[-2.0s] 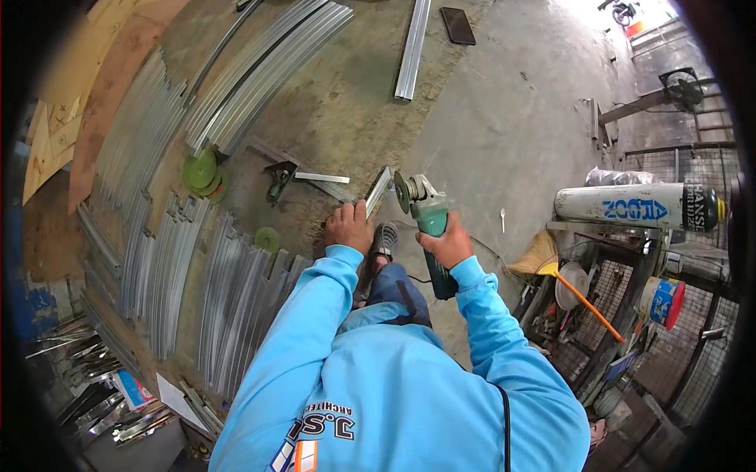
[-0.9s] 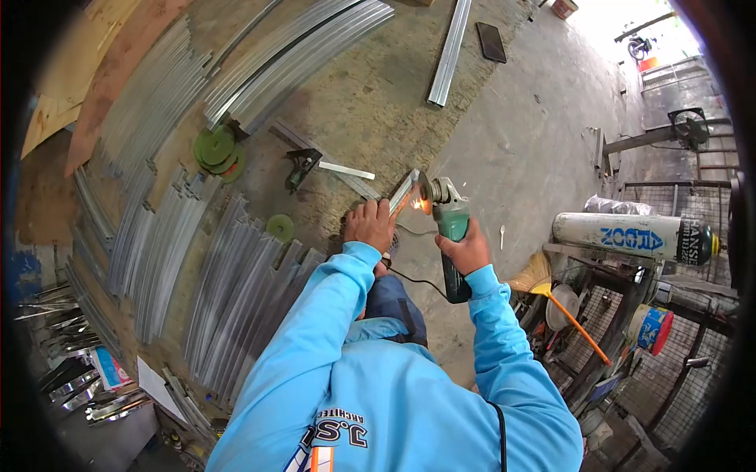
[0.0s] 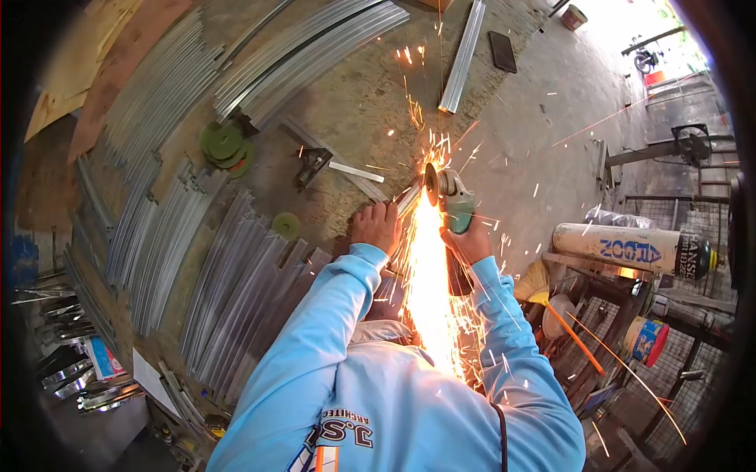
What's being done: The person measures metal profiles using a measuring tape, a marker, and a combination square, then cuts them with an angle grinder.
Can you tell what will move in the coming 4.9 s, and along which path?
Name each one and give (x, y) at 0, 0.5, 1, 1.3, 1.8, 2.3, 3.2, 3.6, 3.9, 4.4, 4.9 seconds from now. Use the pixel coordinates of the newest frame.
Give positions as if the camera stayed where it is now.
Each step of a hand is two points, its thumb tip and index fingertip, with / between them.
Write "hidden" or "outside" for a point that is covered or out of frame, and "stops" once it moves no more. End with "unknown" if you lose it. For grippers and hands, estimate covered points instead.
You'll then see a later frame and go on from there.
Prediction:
green angle grinder: (458, 219) (458, 216) (455, 224) (455, 215) (465, 253) (477, 234) (471, 212) (470, 206) (471, 205) (476, 198) (471, 206)
silver metal profile: (404, 201) (405, 199) (406, 201) (407, 202) (403, 198) (405, 216) stops
left hand: (397, 221)/(392, 206) (398, 223)/(392, 205) (399, 224)/(392, 208) (401, 222)/(390, 207) (398, 217)/(389, 202) (402, 232)/(389, 222) stops
right hand: (441, 229)/(461, 207) (444, 227)/(456, 207) (441, 232)/(460, 218) (441, 224)/(459, 213) (453, 265)/(469, 247) (480, 256)/(496, 232) (477, 234)/(488, 207) (480, 228)/(488, 201) (479, 228)/(487, 197) (485, 221)/(492, 190) (479, 228)/(487, 195)

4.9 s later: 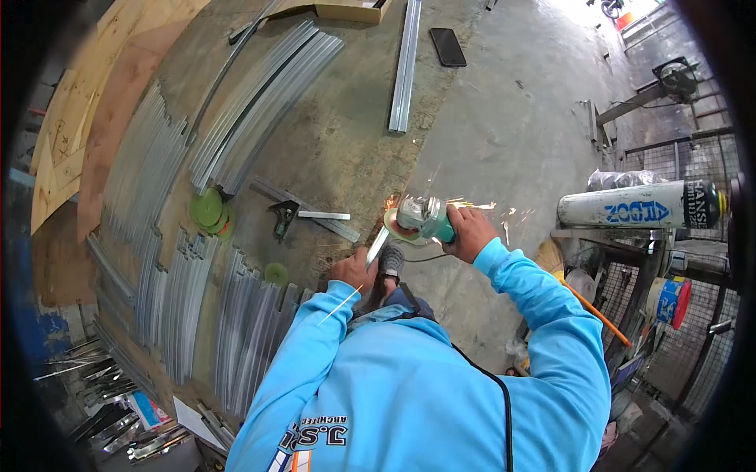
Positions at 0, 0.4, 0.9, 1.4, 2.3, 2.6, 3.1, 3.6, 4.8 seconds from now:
green angle grinder: (436, 223) (436, 223) (455, 260) (382, 266) (405, 358) (397, 325) (436, 310) (385, 312) (369, 309)
silver metal profile: (376, 247) (376, 248) (355, 250) (245, 358) hidden hidden hidden hidden hidden
silver metal profile: hidden hidden hidden (282, 376) (282, 379) (287, 379) (304, 385) (301, 392) (299, 391)
left hand: (377, 262)/(365, 254) (376, 261)/(364, 255) (357, 264)/(346, 259) (269, 333)/(258, 322) (318, 349)/(303, 342) (317, 338)/(297, 338) (329, 347)/(320, 343) (328, 360)/(318, 355) (329, 360)/(317, 351)
right hand: (448, 242)/(449, 208) (450, 242)/(453, 209) (448, 268)/(453, 252) (391, 269)/(373, 262) (403, 361)/(400, 345) (393, 335)/(394, 312) (432, 324)/(426, 297) (393, 329)/(386, 299) (381, 324)/(367, 299)

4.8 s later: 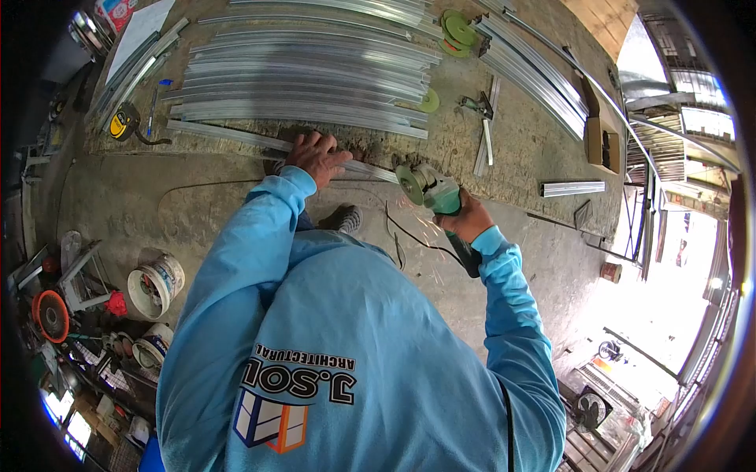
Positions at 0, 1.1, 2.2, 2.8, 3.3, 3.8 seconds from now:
green angle grinder: (444, 204) (441, 199) (437, 190) (464, 246) (452, 216) (452, 212)
silver metal profile: (280, 144) (278, 144) (275, 142) (311, 139) stops
left hand: (338, 173)/(347, 156) (340, 172)/(347, 156) (341, 170)/(347, 156) (375, 163)/(386, 149) stops
right hand: (435, 221)/(448, 199) (432, 217)/(442, 192) (427, 210)/(443, 190) (451, 253)/(470, 246) (439, 219)/(458, 215) (436, 214)/(457, 210)

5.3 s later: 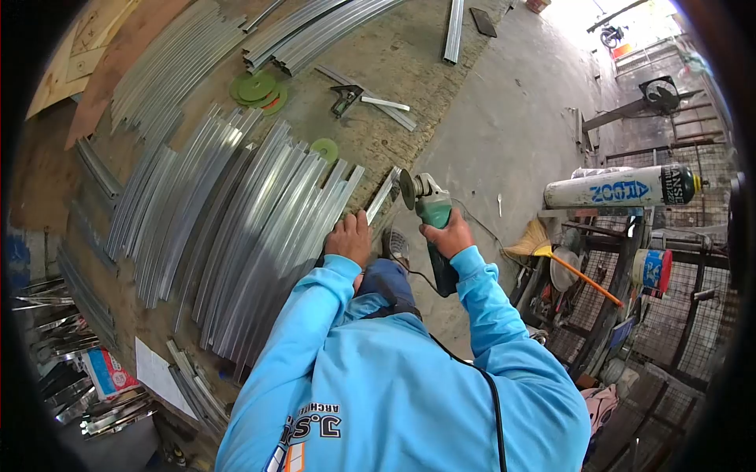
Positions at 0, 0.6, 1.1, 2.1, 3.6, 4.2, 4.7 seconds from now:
green angle grinder: (435, 221) (435, 214) (435, 203) (437, 209) (457, 209) (442, 200) (444, 193)
silver metal profile: (377, 203) (375, 204) (375, 205) (376, 203) (383, 210) (375, 224) (376, 219)
right hand: (424, 229)/(444, 216) (421, 224)/(442, 209) (419, 211)/(434, 195) (422, 217)/(441, 205) (464, 229)/(474, 208) (453, 220)/(462, 194) (456, 211)/(464, 187)

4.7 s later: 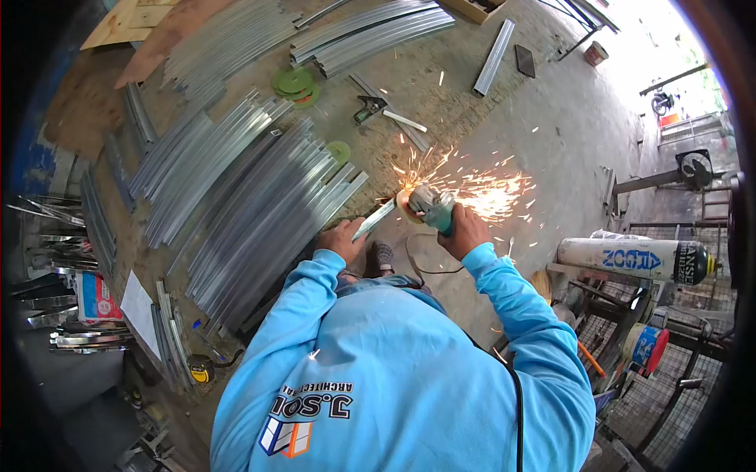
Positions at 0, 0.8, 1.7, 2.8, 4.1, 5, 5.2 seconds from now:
green angle grinder: (436, 214) (444, 218) (442, 212) (433, 209) (471, 239) (440, 225) (444, 213)
silver metal profile: (369, 223) (368, 222) (365, 225) (363, 225) (261, 233) (213, 207) (213, 207)
silver metal profile: (298, 245) (298, 245) (298, 245) (298, 245) (298, 245) (282, 274) (286, 274)
left hand: (365, 237)/(362, 218) (364, 236)/(360, 218) (365, 235)/(361, 219) (365, 236)/(360, 218) (312, 211)/(304, 195) (336, 237)/(320, 220) (335, 233)/(317, 221)
right hand: (444, 234)/(456, 212) (450, 239)/(461, 217) (448, 231)/(458, 209) (442, 229)/(453, 204) (460, 242)/(471, 229) (434, 227)/(441, 212) (435, 219)/(440, 196)

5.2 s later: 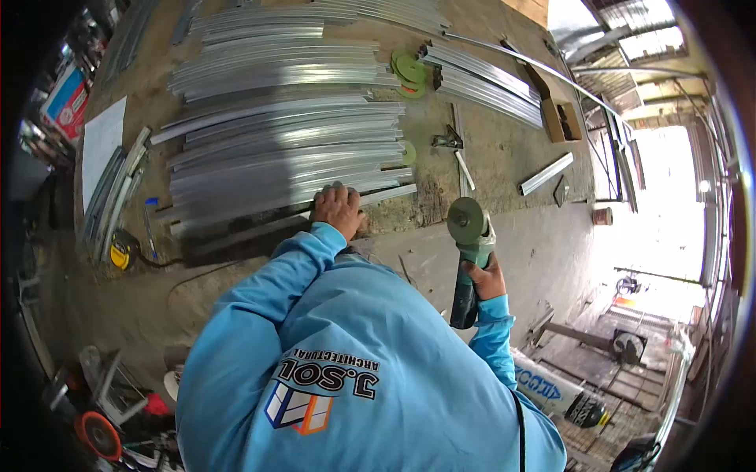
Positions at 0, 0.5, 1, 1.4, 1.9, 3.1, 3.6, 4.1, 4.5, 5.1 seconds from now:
green angle grinder: (471, 262) (475, 259) (456, 256) (451, 254) (451, 254) (449, 248) (467, 266) (460, 250) (455, 240) (452, 232)
silver metal profile: (298, 219) (328, 238) (336, 241) (325, 236) (322, 233) (337, 241) (380, 227) (373, 228) (306, 238) (303, 239)
left hand: (360, 215)/(354, 194) (374, 228)/(366, 214) (375, 230)/(368, 217) (374, 232)/(368, 219) (375, 232)/(370, 220) (371, 231)/(370, 215) (345, 219)/(342, 211) (347, 231)/(343, 216) stops
right hand: (465, 263)/(473, 247) (469, 267)/(476, 251) (447, 263)/(458, 253) (442, 261)/(456, 252) (441, 260)/(452, 249) (435, 255)/(448, 243) (460, 283)/(472, 269) (456, 267)/(464, 250) (452, 257)/(461, 233) (448, 250)/(454, 226)

